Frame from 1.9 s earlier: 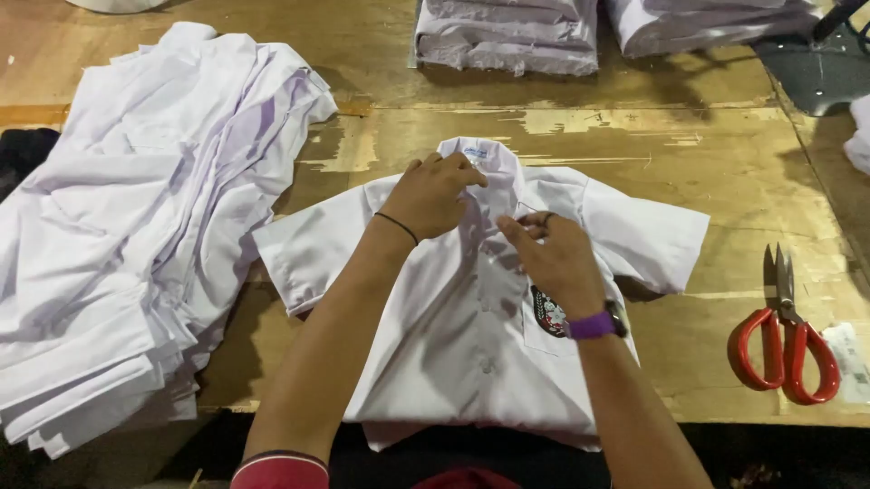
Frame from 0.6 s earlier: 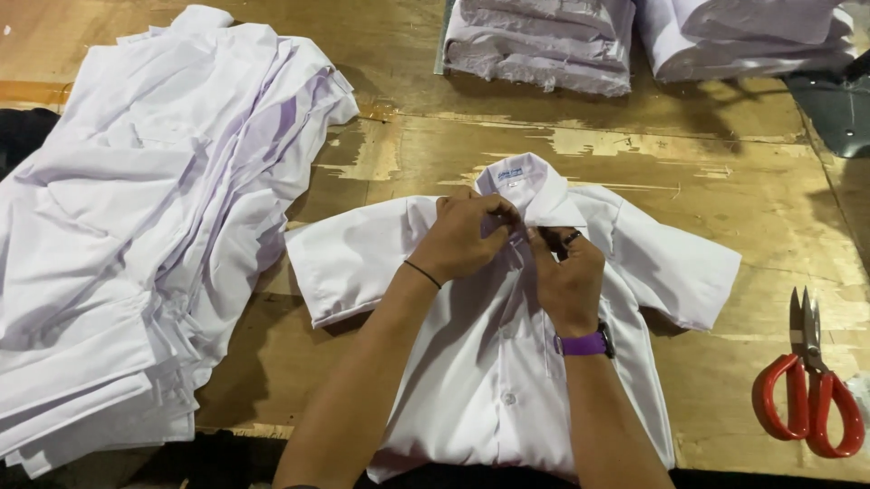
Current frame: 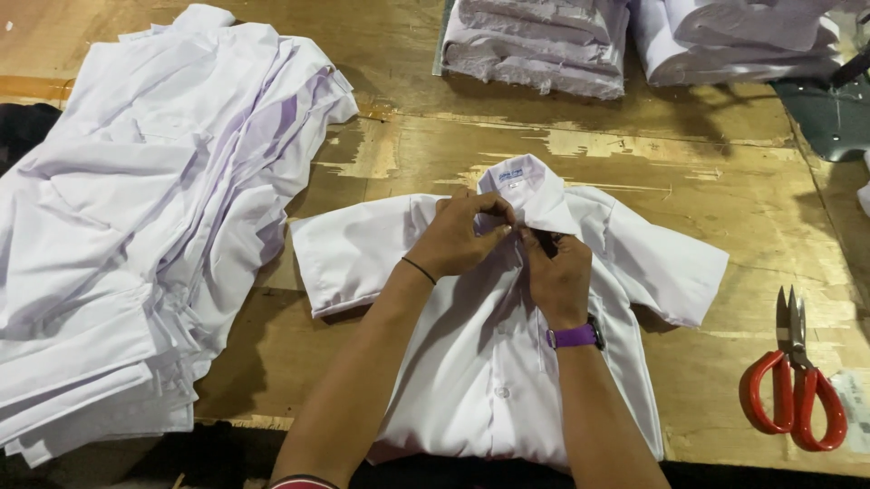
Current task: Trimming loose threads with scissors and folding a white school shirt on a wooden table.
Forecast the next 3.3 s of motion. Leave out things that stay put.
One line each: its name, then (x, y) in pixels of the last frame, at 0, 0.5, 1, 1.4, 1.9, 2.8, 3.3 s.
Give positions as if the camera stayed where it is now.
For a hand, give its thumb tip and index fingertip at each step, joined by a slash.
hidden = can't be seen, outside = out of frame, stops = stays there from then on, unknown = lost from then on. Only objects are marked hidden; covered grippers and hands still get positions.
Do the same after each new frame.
right hand: (527, 227)/(525, 242) (532, 223)/(531, 239) (528, 229)/(524, 242) (528, 226)/(527, 250) (527, 222)/(522, 233) (506, 226)/(518, 253) (528, 234)/(526, 253)

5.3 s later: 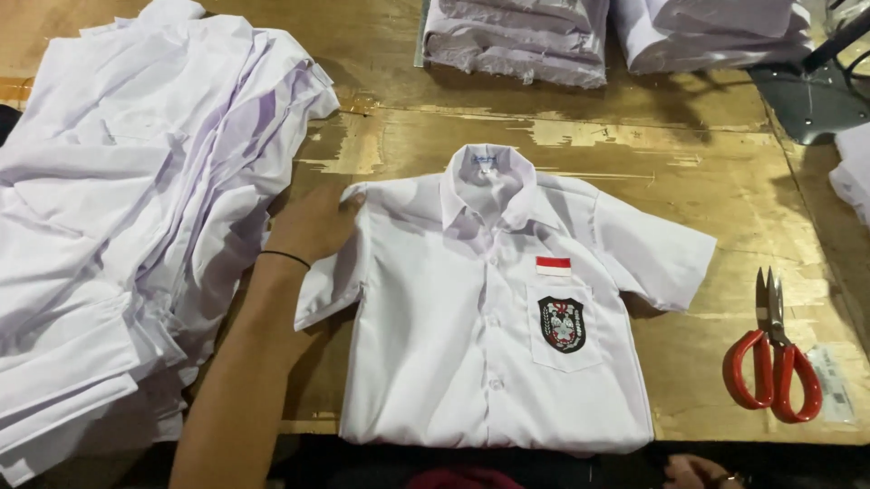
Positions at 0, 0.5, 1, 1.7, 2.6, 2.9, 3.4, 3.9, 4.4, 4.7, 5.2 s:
white school shirt with pocket badge: (492, 326) (503, 338) (567, 319) (514, 246) (534, 268) (541, 270) (540, 271) (537, 279) (510, 288) (505, 285) (504, 244)
left hand: (356, 195)/(347, 201) (435, 153)/(409, 157) (440, 145)/(430, 151) (336, 244)/(325, 248) (420, 419)/(419, 383) (451, 368)/(429, 323) (364, 304)/(331, 265) (288, 274)/(278, 262) (274, 370)/(257, 354) (350, 237)/(333, 232) (397, 147)/(384, 144)

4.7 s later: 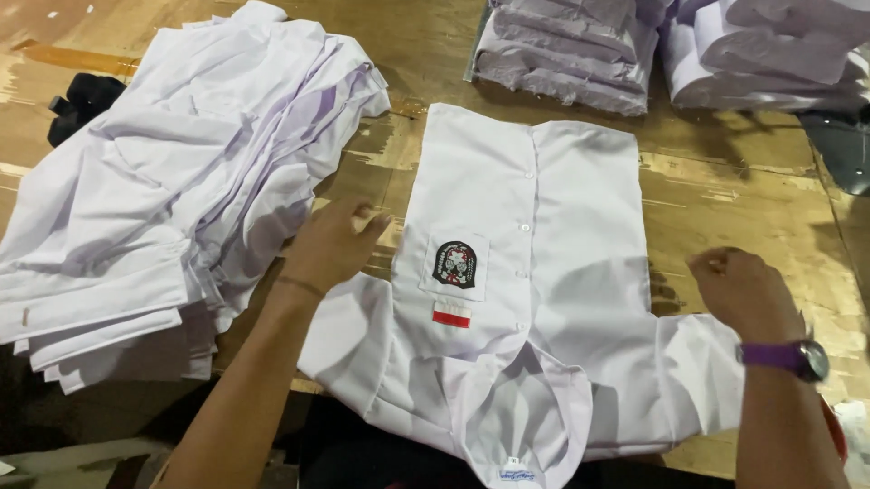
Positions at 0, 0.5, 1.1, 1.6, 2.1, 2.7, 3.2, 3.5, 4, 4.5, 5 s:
white school shirt with pocket badge: (525, 283) (529, 250) (526, 244) (526, 248) (526, 250) (525, 252) (524, 257) (524, 254) (527, 255) stops
left hand: (387, 216)/(372, 212) (441, 147)/(429, 144) (481, 337)/(470, 323) (502, 341)/(505, 329) (510, 351)/(527, 332) (508, 331)/(494, 334) (509, 342)/(502, 340) (483, 341)/(487, 347) (508, 352)/(500, 353) (508, 351)/(500, 349) (512, 357)/(513, 352)
right hand: (696, 261)/(698, 263) (632, 196)/(645, 201) (560, 344)/(569, 329) (527, 358)/(533, 342) (535, 340)/(535, 356) (534, 351)/(545, 342) (528, 355)/(537, 349) (544, 344)/(539, 372) (520, 369)/(530, 373) (521, 371)/(525, 360) (521, 373)/(520, 364)

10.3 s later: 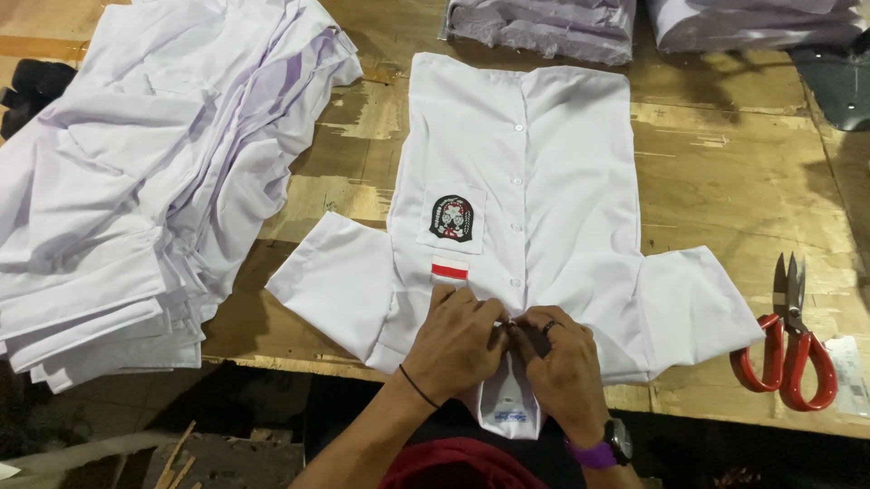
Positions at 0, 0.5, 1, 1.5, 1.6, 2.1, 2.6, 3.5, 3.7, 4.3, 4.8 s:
left hand: (503, 327)/(492, 326) (500, 330)/(504, 324) (495, 332)/(504, 326) (494, 321)/(506, 325) (495, 320)/(507, 326) (505, 334)/(514, 325) (517, 356)/(521, 309) (498, 459)/(498, 335) (473, 421)/(502, 351) (387, 382)/(438, 341) (359, 336)/(352, 279)
right hand: (519, 337)/(515, 324) (517, 327)/(515, 324) (519, 342)/(513, 324) (520, 331)/(512, 331) (519, 331)/(517, 338) (531, 363)/(545, 321) (536, 367)/(548, 346) (557, 427)/(549, 353) (540, 463)/(553, 368) (598, 432)/(607, 371) (666, 379)/(675, 325)

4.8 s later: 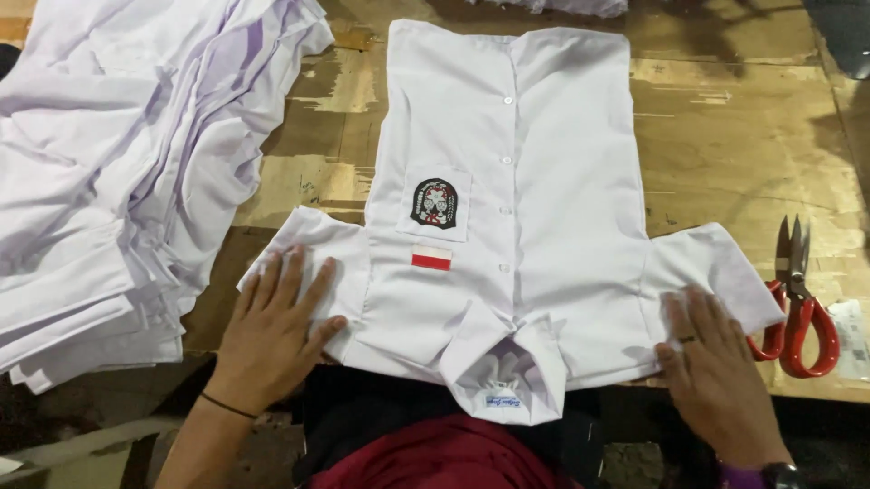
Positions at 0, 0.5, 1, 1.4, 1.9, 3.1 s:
left hand: (340, 323)/(329, 264) (422, 287)/(409, 226) (379, 303)/(334, 252) (452, 340)/(439, 290) (459, 223)/(469, 198) (464, 192)/(470, 195)
right hand: (658, 352)/(668, 297) (525, 309)/(524, 259) (569, 269)/(594, 232) (557, 304)/(543, 266) (566, 314)/(565, 272) (740, 344)/(761, 301)

